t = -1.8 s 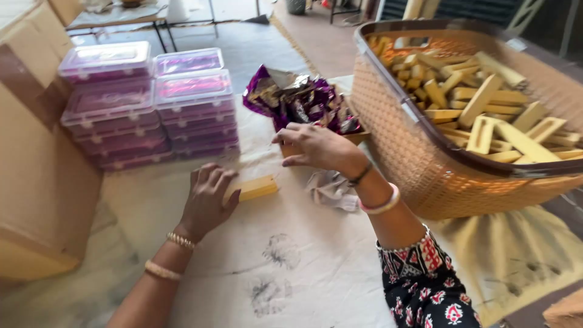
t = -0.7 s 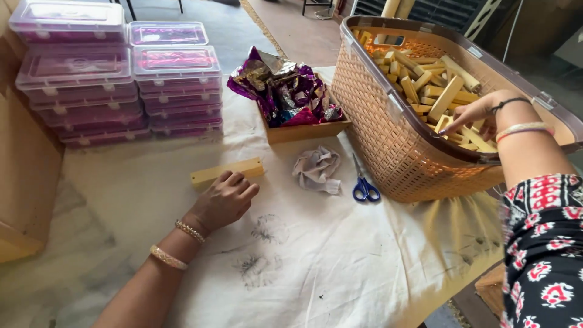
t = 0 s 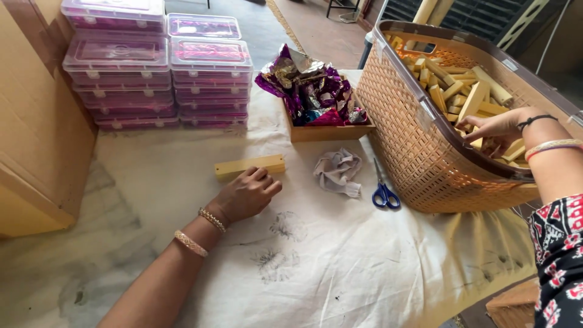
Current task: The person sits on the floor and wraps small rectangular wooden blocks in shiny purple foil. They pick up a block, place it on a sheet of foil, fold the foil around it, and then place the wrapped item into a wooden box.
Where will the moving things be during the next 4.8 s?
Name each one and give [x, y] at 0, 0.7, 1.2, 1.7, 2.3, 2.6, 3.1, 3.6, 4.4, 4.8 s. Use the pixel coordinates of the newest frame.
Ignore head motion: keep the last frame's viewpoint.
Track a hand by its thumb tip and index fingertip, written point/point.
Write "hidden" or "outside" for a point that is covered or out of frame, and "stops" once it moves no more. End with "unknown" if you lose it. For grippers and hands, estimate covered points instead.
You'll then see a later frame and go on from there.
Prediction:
flat wooden lid pieces with end holes: [250, 167] [250, 167] [250, 167] [250, 167] [244, 165] [224, 161] stops
slotted wooden block: [468, 133] [461, 120] [485, 66] [347, 113] [273, 199] [276, 200] [284, 200] [284, 200] [284, 200] [306, 196]
slotted wooden block: [504, 140] [520, 95] [535, 55] [412, 77] [292, 171] [297, 161] [296, 168] [293, 180] [285, 185] [312, 181]
crumpled white rag: [338, 171] [338, 171] [338, 171] [338, 171] [338, 171] [338, 171] [338, 171] [347, 178] [315, 175] [304, 185]
left hand: [271, 193]/[272, 187] [271, 193]/[272, 187] [270, 189]/[272, 184] [258, 167]/[258, 158] [248, 176]/[238, 161] [227, 172]/[215, 158] [269, 174]/[276, 157] [272, 193]/[268, 180] [267, 191]/[261, 177] [260, 220]/[274, 185]
right hand: [459, 140]/[459, 128] [447, 127]/[443, 125] [507, 69]/[513, 64] [379, 115]/[375, 100] [293, 195]/[281, 186] [297, 188]/[276, 175] [312, 164]/[295, 147] [338, 174]/[332, 169] [312, 177]/[311, 175] [269, 218]/[261, 213]

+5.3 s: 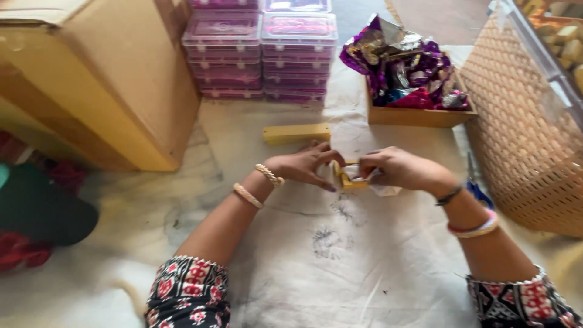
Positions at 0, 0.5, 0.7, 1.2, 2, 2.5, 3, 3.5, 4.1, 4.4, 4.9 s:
flat wooden lid pieces with end holes: [296, 134] [296, 134] [296, 134] [299, 135] [304, 134] [309, 131] [329, 115] stops
slotted wooden block: [355, 182] [382, 179] [381, 178] [379, 179] [384, 157] [391, 144] stops
slotted wooden block: [353, 167] [375, 166] [373, 164] [372, 167] [381, 145] [389, 132] stops
crumpled white rag: [366, 177] [478, 121] [472, 142] stops
left hand: [335, 193]/[344, 168] [347, 191]/[350, 168] [344, 190]/[347, 167] [291, 148]/[287, 128] [299, 145]/[290, 132] [313, 141]/[306, 127] [342, 153]/[335, 150] [371, 59]/[374, 52] [385, 63]/[392, 43] [372, 96]/[385, 87] [385, 79]/[397, 78]
right hand: [372, 180]/[363, 173] [449, 137]/[446, 125] [405, 170]/[407, 140] [392, 191]/[381, 157] [392, 169]/[396, 143] [400, 136]/[407, 131] [464, 14]/[455, 32] [411, 58]/[420, 38] [393, 82]/[408, 58] [405, 69]/[401, 70] [394, 90]/[396, 69]

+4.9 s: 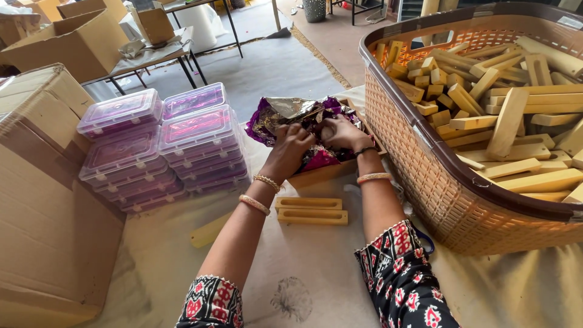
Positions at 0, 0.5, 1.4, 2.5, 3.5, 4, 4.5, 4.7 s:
large purple foil sheet: hidden hidden [310, 146] [302, 147] [305, 155] [287, 175] [277, 251] [279, 259]
pale pink rounded pad: [328, 133] [335, 126] [344, 132] [337, 119] hidden hidden hidden hidden
left hand: [302, 145]/[312, 141] [302, 149]/[307, 145] [296, 141]/[297, 142] [314, 169]/[319, 172] [297, 157]/[289, 159] [284, 223]/[285, 215] [284, 314]/[291, 299] outside/[289, 315]
right hand: [323, 144]/[319, 124] [333, 109]/[328, 109] [334, 120]/[332, 120] [328, 105]/[333, 101] [322, 136]/[319, 116] [325, 141]/[321, 119] [322, 130]/[322, 123] [320, 118]/[325, 116]

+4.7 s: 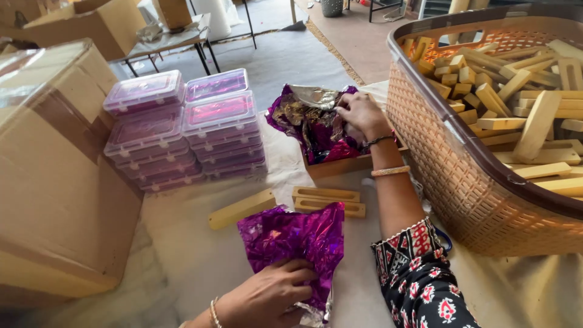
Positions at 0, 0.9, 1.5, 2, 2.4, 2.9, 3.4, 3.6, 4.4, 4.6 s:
large purple foil sheet: [293, 246] [311, 217] [279, 140] [283, 149] [286, 147] [267, 181] [243, 263] [263, 307] [272, 285] [274, 278]
pale pink rounded pad: hidden hidden hidden [355, 123] [339, 110] [344, 122] stops
left hand: [300, 316]/[302, 301] [347, 227]/[348, 217] [312, 113]/[310, 80] [324, 133]/[321, 134] [333, 135]/[328, 147] [311, 152]/[308, 137] [269, 218]/[256, 189] [266, 224]/[259, 199] [280, 264]/[284, 282] [220, 214]/[248, 230]
right hand: [337, 110]/[341, 107] [340, 130]/[347, 114] [339, 133]/[342, 113] [345, 125]/[351, 110] [333, 114]/[340, 99] [323, 84]/[327, 82] [270, 230]/[242, 192] [275, 228]/[259, 196] outside [285, 281]/[265, 279]

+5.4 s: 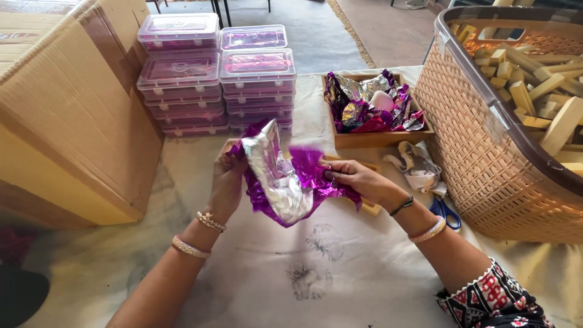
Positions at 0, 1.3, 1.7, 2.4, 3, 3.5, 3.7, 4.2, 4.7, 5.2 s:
large purple foil sheet: [290, 175] [271, 248] [273, 246] [273, 245] [265, 238] stops
narrow strip of purple foil: hidden [326, 236] [327, 242] [331, 237] [328, 238] [337, 228] [330, 230] [353, 185] [474, 60] [544, 136]
left hand: [251, 158]/[249, 147] [270, 179]/[262, 164] [271, 189]/[271, 182] [287, 195]/[281, 189] [278, 181]/[277, 169] [269, 173]/[266, 164] [275, 176]/[270, 161] [291, 190]/[291, 178] [296, 196]/[296, 184] [293, 197]/[296, 185]
right hand: [329, 175]/[319, 178] [298, 208]/[296, 188] [303, 213]/[298, 188] [310, 191]/[306, 187] [300, 214]/[298, 189] [316, 205]/[308, 197] [315, 204]/[304, 195] [351, 153]/[342, 151] [533, 94]/[522, 91] [563, 158]/[526, 145]

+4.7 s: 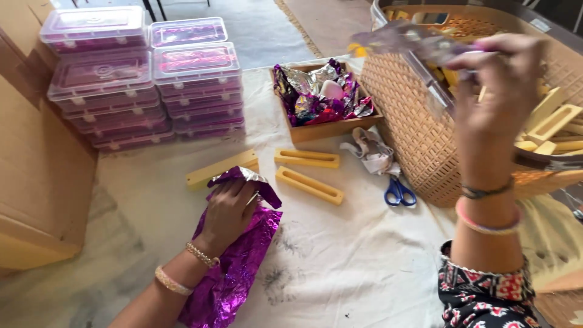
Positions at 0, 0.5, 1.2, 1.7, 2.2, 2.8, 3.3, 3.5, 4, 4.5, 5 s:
large purple foil sheet: [232, 251] [231, 248] [232, 250] [233, 249] [237, 249] [232, 244] [239, 231] [241, 234] [231, 242] [244, 197] [298, 216]
narrow strip of purple foil: [414, 46] [476, 114] hidden hidden hidden hidden hidden hidden hidden hidden hidden
small scrap of purple foil: hidden hidden hidden hidden hidden hidden hidden hidden hidden [266, 174] [336, 142]
left hand: [256, 198]/[254, 186] [253, 200]/[255, 187] [254, 203]/[254, 188] [254, 200]/[254, 188] [249, 189]/[247, 178] [259, 211]/[270, 195] [261, 211]/[271, 202] [261, 208]/[268, 196] [234, 177]/[233, 167] [200, 161]/[203, 155] [296, 189]/[303, 171]
right hand: [468, 76]/[459, 74] [493, 132]/[463, 123] [466, 122]/[462, 137] [461, 128]/[460, 145] [488, 108]/[475, 91] [265, 204]/[262, 174] [293, 169]/[283, 154] [291, 154]/[292, 145] [256, 294]/[232, 274] [284, 201]/[276, 197] [361, 120]/[346, 120]

